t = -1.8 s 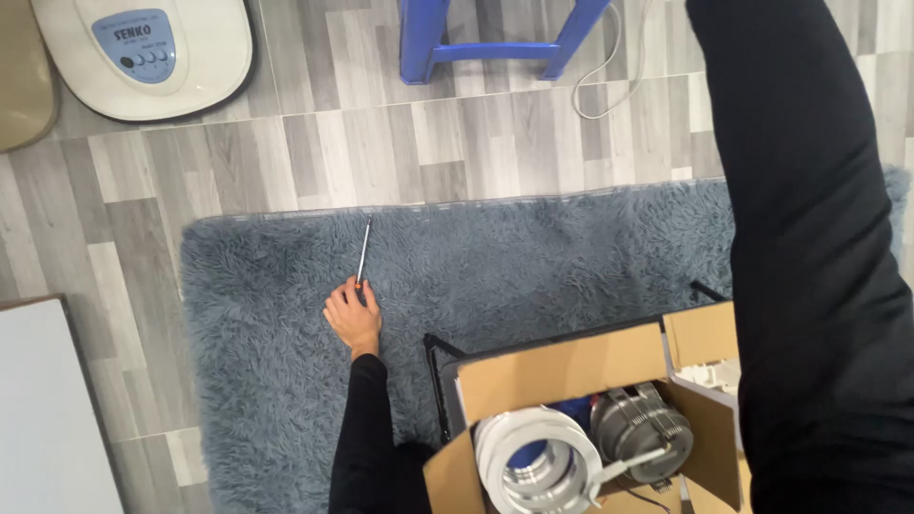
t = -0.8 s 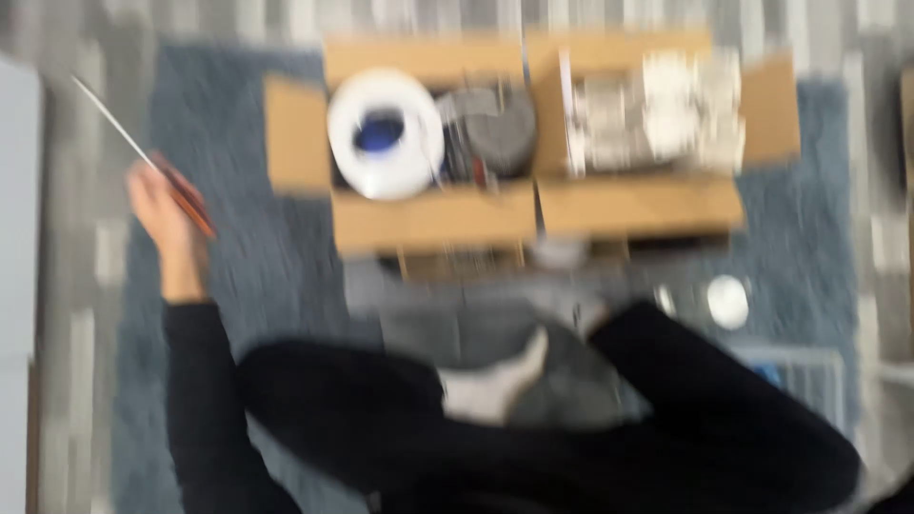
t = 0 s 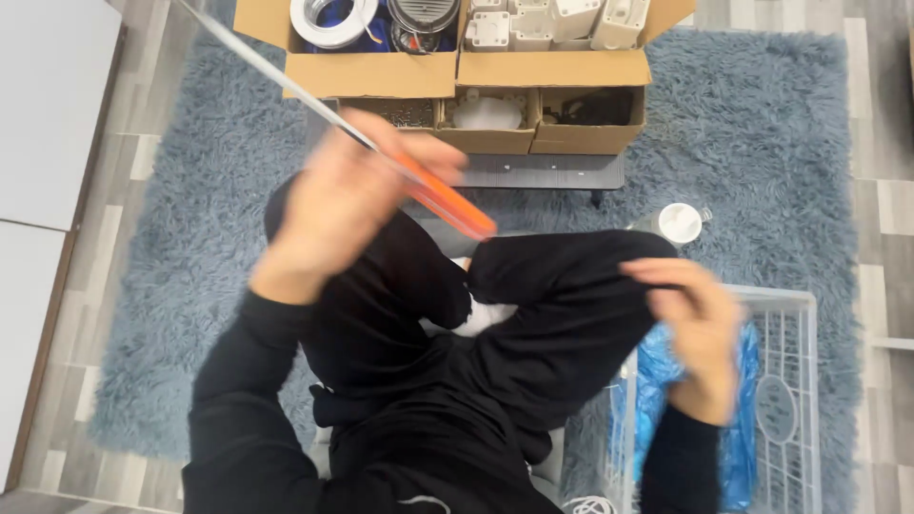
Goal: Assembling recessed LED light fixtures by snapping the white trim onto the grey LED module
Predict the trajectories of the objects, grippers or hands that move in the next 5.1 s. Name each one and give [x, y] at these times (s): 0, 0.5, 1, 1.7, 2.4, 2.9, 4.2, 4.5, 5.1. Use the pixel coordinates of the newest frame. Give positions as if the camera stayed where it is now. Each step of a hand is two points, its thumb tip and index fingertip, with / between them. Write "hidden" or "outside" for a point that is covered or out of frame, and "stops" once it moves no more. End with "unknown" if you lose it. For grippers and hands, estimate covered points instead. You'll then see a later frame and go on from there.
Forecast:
orange-handled screwdriver: [377, 148] [464, 289] [420, 374] [441, 358] [446, 344] [449, 337] [467, 338] stops
white trim ring: [333, 11] [333, 11] [333, 11] [333, 11] [333, 11] outside [438, 76] [446, 81] [445, 84]
frosted diffuser disc: [488, 113] [488, 113] [488, 113] [488, 113] [488, 113] [488, 113] hidden hidden [505, 124]
left hand: [395, 172]/[385, 156] [459, 256]/[454, 249] [401, 233]/[399, 229] [375, 247]/[373, 246] [361, 61]/[356, 52] [363, 23]/outside [413, 90]/[395, 73] [424, 89]/[398, 63] [430, 97]/[414, 64]
right hand: [647, 293]/[645, 276] [481, 311]/[482, 324] [433, 384]/[443, 373] [445, 359]/[464, 353] [451, 346]/[451, 339] [454, 335]/[455, 330] [488, 106]/[514, 124] [485, 122]/[515, 119] [519, 132]/[517, 132]

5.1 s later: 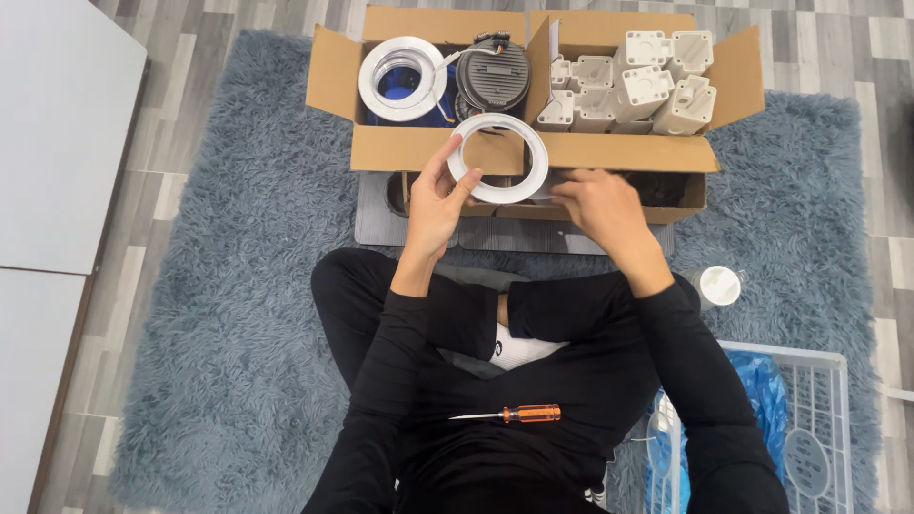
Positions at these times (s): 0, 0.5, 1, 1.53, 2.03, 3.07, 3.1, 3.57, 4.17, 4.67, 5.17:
white trim ring: [497, 158] [515, 165] [525, 168] stops
frosted diffuser disc: [550, 190] [604, 164] [547, 170] [532, 172] [533, 168] [528, 172] [528, 172] [528, 172] hidden hidden hidden
grey ribbed LED module: [494, 73] [494, 73] [494, 73] [494, 73] [494, 73] [499, 99] [499, 100] [497, 208] [536, 161] stops
left hand: [481, 171]/[460, 134] [505, 186]/[481, 148] [523, 220]/[491, 165] [520, 229]/[496, 179] [501, 154]/[489, 127] unknown
right hand: [562, 196]/[559, 195] [635, 168]/[643, 139] [575, 173]/[574, 145] [560, 171]/[560, 148] [547, 184]/[553, 157] [541, 209]/[551, 172] [536, 216]/[548, 173] [512, 280]/[519, 225] [560, 195]/[561, 164] [546, 192]/[554, 166] [544, 197]/[552, 170]

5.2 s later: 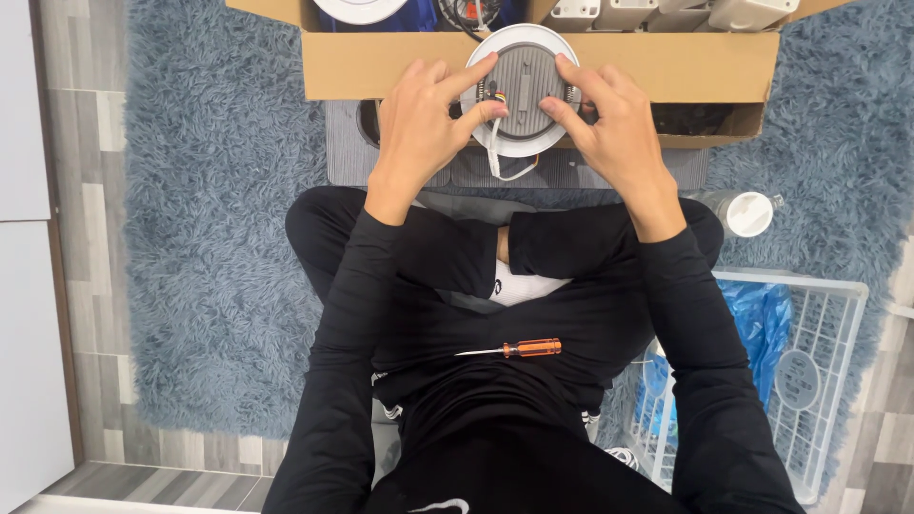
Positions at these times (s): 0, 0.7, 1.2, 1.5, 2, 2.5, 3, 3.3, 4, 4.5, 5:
white trim ring: [523, 90] [523, 90] [522, 91] [526, 90] [533, 89] [544, 270] [521, 296] [528, 304] [531, 297] [539, 257] [618, 305]
grey ribbed LED module: [524, 90] [523, 89] [528, 92] [530, 92] [530, 85] [515, 245] [505, 268] [508, 273] [511, 271] [520, 244] [552, 277]
left hand: [508, 109]/[489, 62] [502, 105]/[493, 56] [516, 145]/[555, 53] [513, 150]/[557, 51] [524, 143]/[561, 44] [527, 295]/[545, 189] [506, 300]/[521, 201] [519, 301]/[526, 205] [525, 283]/[522, 202] [529, 232]/[528, 182] [568, 267]/[590, 249]
right hand: [544, 105]/[558, 64] [543, 101]/[558, 61] [542, 107]/[559, 66] [544, 108]/[559, 66] [543, 100]/[610, 25] [512, 312]/[556, 160] [506, 344]/[538, 200] [521, 347]/[545, 204] [530, 329]/[548, 188] [558, 271]/[557, 176] [635, 298]/[643, 274]

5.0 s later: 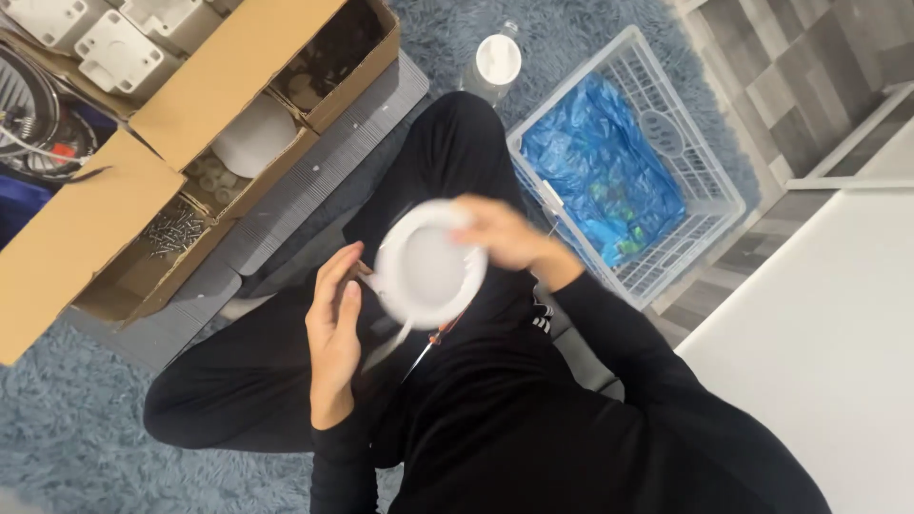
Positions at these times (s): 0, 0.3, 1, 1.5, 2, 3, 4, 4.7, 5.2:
white trim ring: [430, 264] [646, 106] [568, 143] stops
frosted diffuser disc: [431, 266] [649, 107] [568, 143] stops
white trim ring: outside outside outside outside outside [126, 196] [180, 188] [181, 187] [176, 182]
frosted diffuser disc: [254, 137] [254, 137] [254, 137] [254, 137] [254, 137] [249, 150] [186, 170] [183, 182] [169, 185]
left hand: [353, 286]/[359, 253] [352, 286]/[357, 258] [122, 290]/[99, 274] [2, 226]/outside outside [119, 262]/[56, 230] [230, 231]/[127, 204] [252, 225]/[141, 207] [255, 211]/[141, 200]
right hand: [458, 234]/[449, 209] [663, 109]/[654, 108] [623, 126]/[638, 113] [365, 136]/[342, 133] [212, 195]/[251, 179] [253, 129]/[213, 124] [197, 136]/[161, 109] [204, 154]/[176, 125] [206, 168]/[182, 149]

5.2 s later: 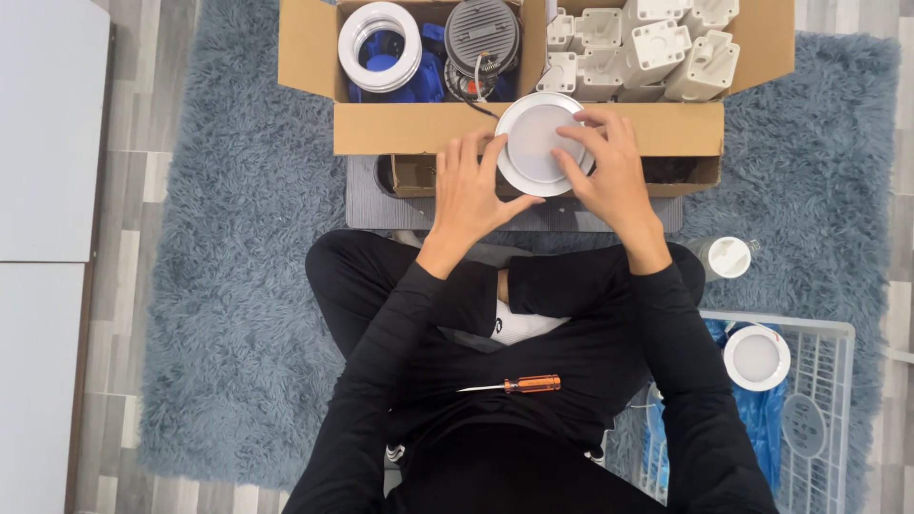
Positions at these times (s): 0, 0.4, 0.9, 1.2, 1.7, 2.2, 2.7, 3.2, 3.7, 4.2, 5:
white trim ring: [544, 144] [548, 141] [543, 143] [543, 143] [543, 143] [543, 143] [543, 143] [543, 143] [543, 143] [543, 143] [583, 199]
grey ribbed LED module: [481, 34] [481, 34] [480, 33] [477, 13] [499, 116] [535, 131] [541, 134] [539, 135] [540, 134] [551, 137] [569, 181]
left hand: [538, 195]/[505, 134] [522, 151]/[496, 96] [492, 71]/outside [499, 47]/outside [538, 158]/[493, 62] [548, 144]/[515, 99] [538, 150]/[527, 108] [538, 153]/[521, 117] [538, 154]/[523, 118] [537, 187]/[573, 111] [548, 255]/[570, 158]
right hand: [554, 151]/[558, 131] [536, 179]/[549, 148] [541, 183]/[553, 153] [546, 182]/[558, 149] [543, 205]/[553, 136] [561, 173]/[581, 125] [563, 159]/[576, 113] [558, 158]/[571, 121] [560, 160]/[571, 122] [558, 160]/[572, 123] [562, 281]/[606, 153]

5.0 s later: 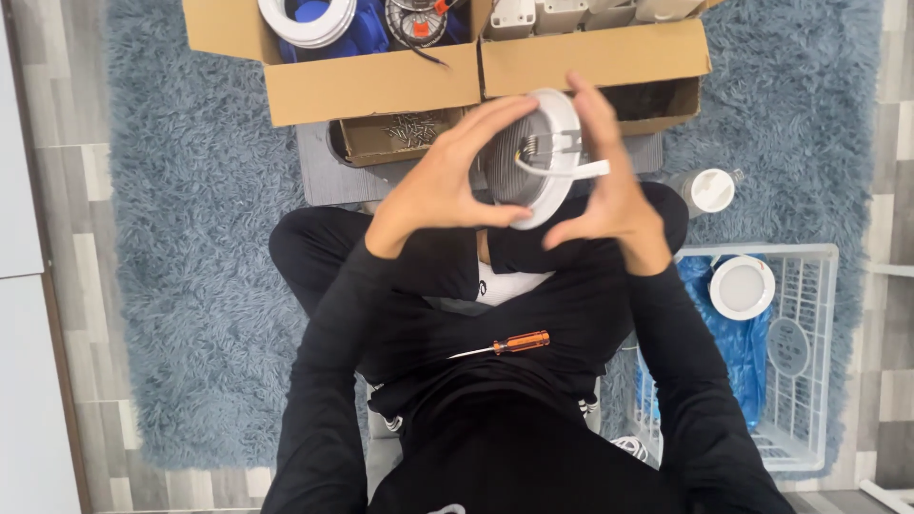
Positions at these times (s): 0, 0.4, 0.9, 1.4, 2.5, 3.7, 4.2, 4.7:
white trim ring: [550, 158] [537, 187] [524, 231] [533, 225] [551, 231] [692, 284] [652, 289] hidden
frosted diffuser disc: hidden hidden hidden hidden [551, 233] [692, 284] hidden hidden
grey ribbed LED module: [520, 160] [520, 187] [507, 225] [513, 223] [510, 262] hidden hidden hidden
white trim ring: [307, 7] [307, 7] [307, 7] [307, 7] [307, 7] hidden hidden [355, 60]
left hand: [521, 219]/[534, 107] [524, 249]/[535, 142] [516, 269]/[530, 169] [523, 266]/[527, 181] [532, 208]/[553, 177] unknown
right hand: [538, 245]/[575, 97] [513, 263]/[551, 116] [500, 307]/[565, 161] [519, 288]/[512, 237] [580, 215]/[577, 185] [698, 297]/[699, 291] [597, 186]/[590, 157] [450, 138]/[475, 155]

